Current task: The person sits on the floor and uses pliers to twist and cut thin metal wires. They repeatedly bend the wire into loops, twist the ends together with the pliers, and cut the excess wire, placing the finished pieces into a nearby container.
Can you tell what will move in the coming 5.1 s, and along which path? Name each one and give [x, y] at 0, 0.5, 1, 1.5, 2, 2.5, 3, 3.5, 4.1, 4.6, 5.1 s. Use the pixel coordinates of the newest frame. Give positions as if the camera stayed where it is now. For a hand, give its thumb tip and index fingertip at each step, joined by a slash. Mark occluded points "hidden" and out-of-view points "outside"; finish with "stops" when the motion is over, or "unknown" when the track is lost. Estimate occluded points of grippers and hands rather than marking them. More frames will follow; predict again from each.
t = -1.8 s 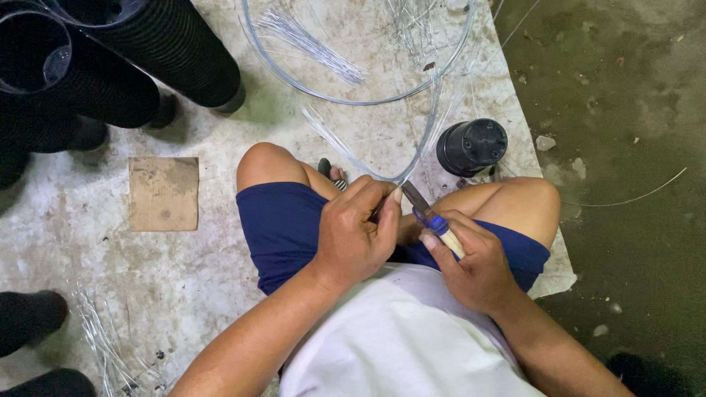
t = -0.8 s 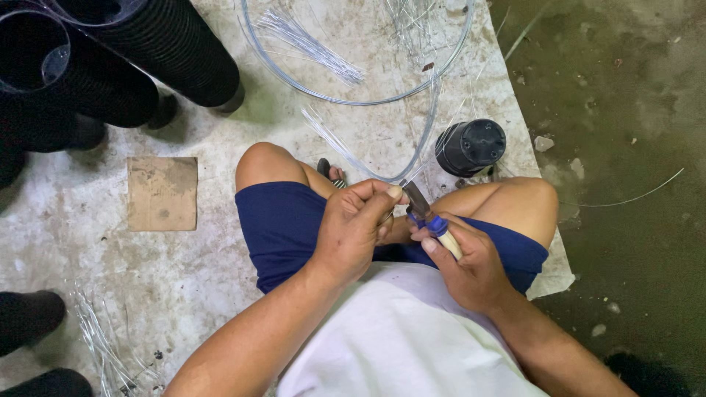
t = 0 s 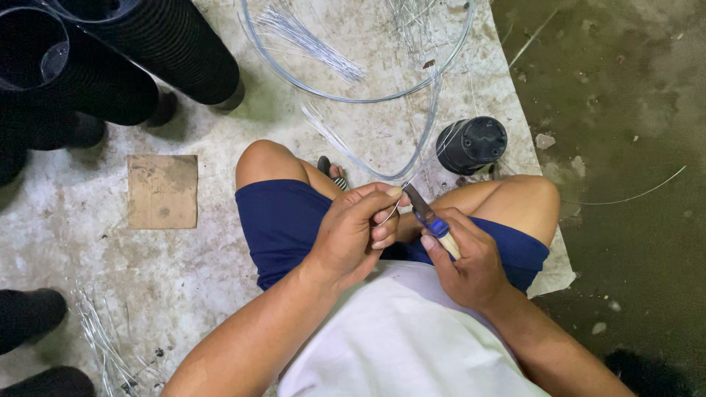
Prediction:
pliers with blue and cream handles: [432, 221] [434, 221] [436, 215] [434, 214] [432, 216] [433, 216] [433, 218] [434, 219] [471, 134] [487, 133] [487, 133]
long thin wire strands: [408, 181] [426, 168] [424, 161] [423, 157] [422, 159] [422, 158] [422, 160] [425, 162] [395, 182] [394, 186] [463, 149]
left hand: [392, 191]/[402, 202] [393, 191]/[402, 204] [398, 199]/[396, 183] [393, 200]/[394, 177] [397, 194]/[396, 181] [397, 189]/[397, 184] [397, 190]/[396, 187] [395, 192]/[404, 195] [384, 188]/[393, 188] [382, 192]/[387, 193] [395, 203]/[400, 208]
right hand: [426, 237]/[425, 225] [429, 237]/[428, 226] [435, 231]/[437, 218] [427, 235]/[422, 221] [428, 233]/[427, 223] [426, 239]/[422, 228] [425, 239]/[424, 223] [429, 236]/[428, 222] [467, 149]/[478, 147] [431, 165]/[428, 156] [421, 185]/[407, 185]

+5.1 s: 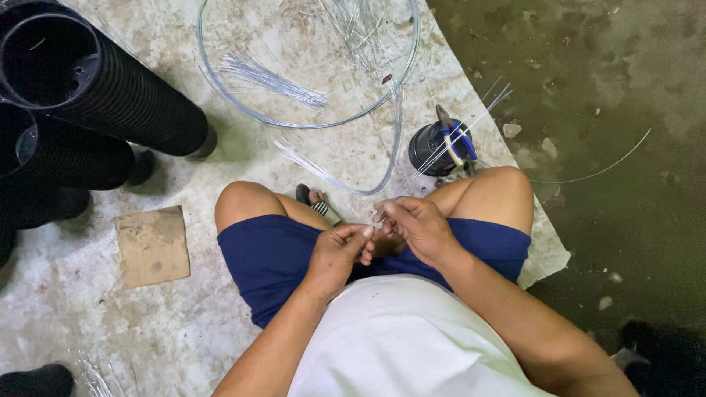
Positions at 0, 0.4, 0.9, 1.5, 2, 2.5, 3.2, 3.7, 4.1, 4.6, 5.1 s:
long thin wire strands: [425, 168] [390, 206] [390, 125] hidden hidden hidden hidden hidden hidden hidden hidden
left hand: [369, 231]/[376, 235] [376, 233]/[382, 236] [356, 233]/[365, 232] [368, 248]/[369, 234] [376, 261]/[365, 218] [371, 255]/[365, 215] [371, 250]/[369, 218] [376, 265]/[370, 221] [375, 255]/[377, 220] [379, 267]/[375, 222] [379, 265]/[377, 221]
right hand: [392, 208]/[380, 211] [396, 202]/[386, 205] [388, 150]/[391, 149] [339, 273]/[328, 262] [354, 283]/[351, 265] [353, 284]/[347, 265] [355, 285]/[357, 267] [353, 288]/[348, 271] [354, 288]/[353, 269] [353, 289]/[351, 269] [354, 287]/[358, 268]

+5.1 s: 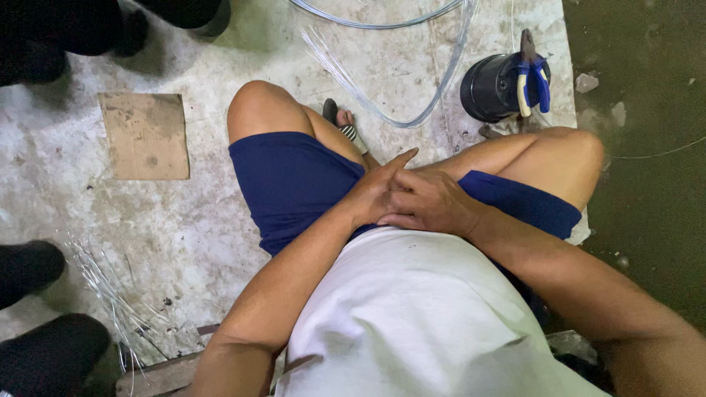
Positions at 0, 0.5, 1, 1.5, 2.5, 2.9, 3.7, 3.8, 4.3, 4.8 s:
long thin wire strands: hidden hidden [431, 101] [430, 159] [409, 256] [404, 258] [463, 155] [474, 163] [493, 156] [509, 177]
left hand: [409, 200]/[418, 147] [410, 172]/[397, 140] [411, 165]/[403, 139] [403, 153]/[392, 146] [328, 100]/[343, 87] [343, 83]/[358, 62] [447, 161]/[449, 144] [453, 173]/[459, 155] [471, 186]/[488, 159] [498, 208]/[514, 184]
right hand: [384, 224]/[394, 203] [442, 111]/[442, 112] [428, 115]/[432, 115] [451, 142]/[448, 133] [463, 186]/[460, 159] [443, 194]/[434, 169] [513, 140]/[541, 116] [515, 142]/[534, 121] [501, 157]/[510, 144] [514, 167]/[534, 160]

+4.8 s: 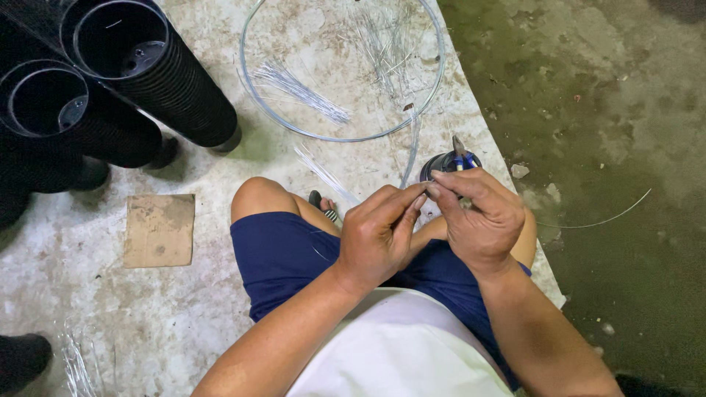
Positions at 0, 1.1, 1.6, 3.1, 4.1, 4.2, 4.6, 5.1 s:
long thin wire strands: [427, 185] [362, 206] [369, 208] [391, 223] [404, 223] [410, 226] [408, 237] [405, 239]
left hand: [423, 201]/[427, 184] [325, 144]/[337, 141] [286, 140]/[299, 142] [240, 184]/[249, 189] [409, 225]/[404, 210] [412, 226]/[409, 212] [406, 234]/[409, 234] [400, 236]/[401, 235]
right hand: [433, 185]/[439, 175] [372, 220]/[369, 212] [409, 229]/[412, 226] [463, 238]/[471, 233] [419, 232]/[419, 230] [416, 234]/[415, 233] [414, 245]/[409, 241] [415, 244]/[409, 243]

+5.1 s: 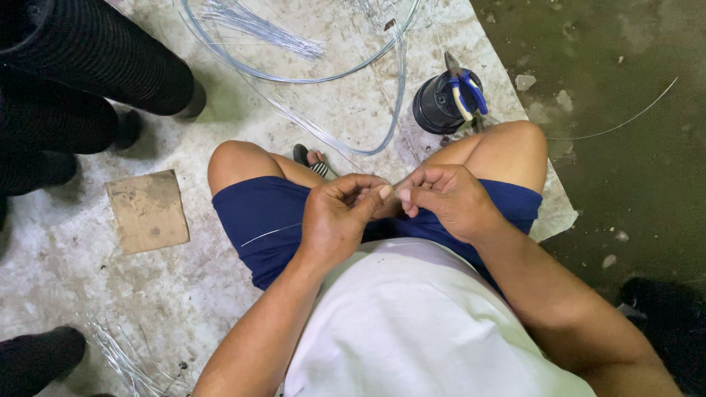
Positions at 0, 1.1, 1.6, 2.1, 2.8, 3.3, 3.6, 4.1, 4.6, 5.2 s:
long thin wire strands: [393, 191] [393, 203] [388, 214] [381, 200] [382, 211] [382, 217] [392, 203] [420, 225] [578, 65] [344, 196]
left hand: [384, 191]/[386, 189] [380, 205]/[369, 214] [385, 217]/[373, 220] [384, 201]/[378, 220] [375, 216]/[367, 219] [381, 216]/[378, 235] [381, 216]/[393, 191] [399, 241]/[396, 232] [259, 196]/[253, 186] [322, 220]/[327, 182]
right hand: [405, 193]/[399, 194] [401, 208]/[403, 199] [402, 217]/[398, 220] [395, 216]/[392, 202] [391, 216]/[389, 216] [396, 232]/[392, 223] [406, 210]/[407, 204] [493, 216]/[504, 232] [663, 82]/[648, 94] [350, 200]/[353, 194]

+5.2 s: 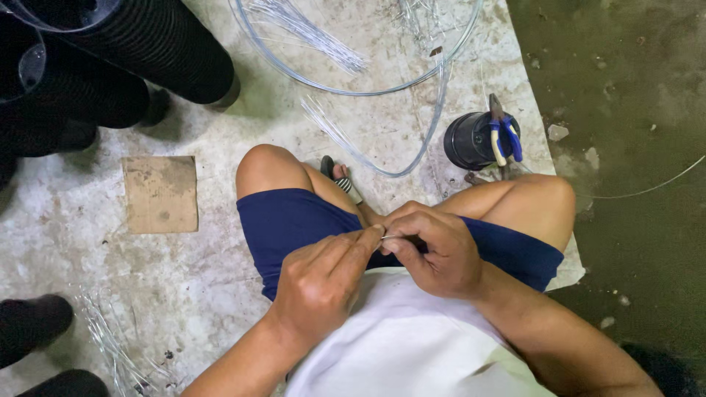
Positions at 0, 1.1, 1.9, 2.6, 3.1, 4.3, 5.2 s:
long thin wire strands: [384, 237] [286, 165] [305, 211] [353, 197] [345, 192] [366, 211] [435, 207]
short wire piece: hidden [369, 95] hidden hidden hidden [379, 227] [474, 193]
left hand: [358, 259]/[374, 223] [291, 171]/[289, 155] [375, 199]/[380, 185] [363, 184]/[365, 179] [345, 198]/[349, 191] [361, 199]/[367, 182] [444, 228]/[453, 225]
right hand: [387, 239]/[391, 234] [378, 111]/[369, 101] [428, 233]/[414, 225] [453, 202]/[448, 191] [395, 214]/[391, 207] [392, 235]/[390, 237] [454, 209]/[446, 206]

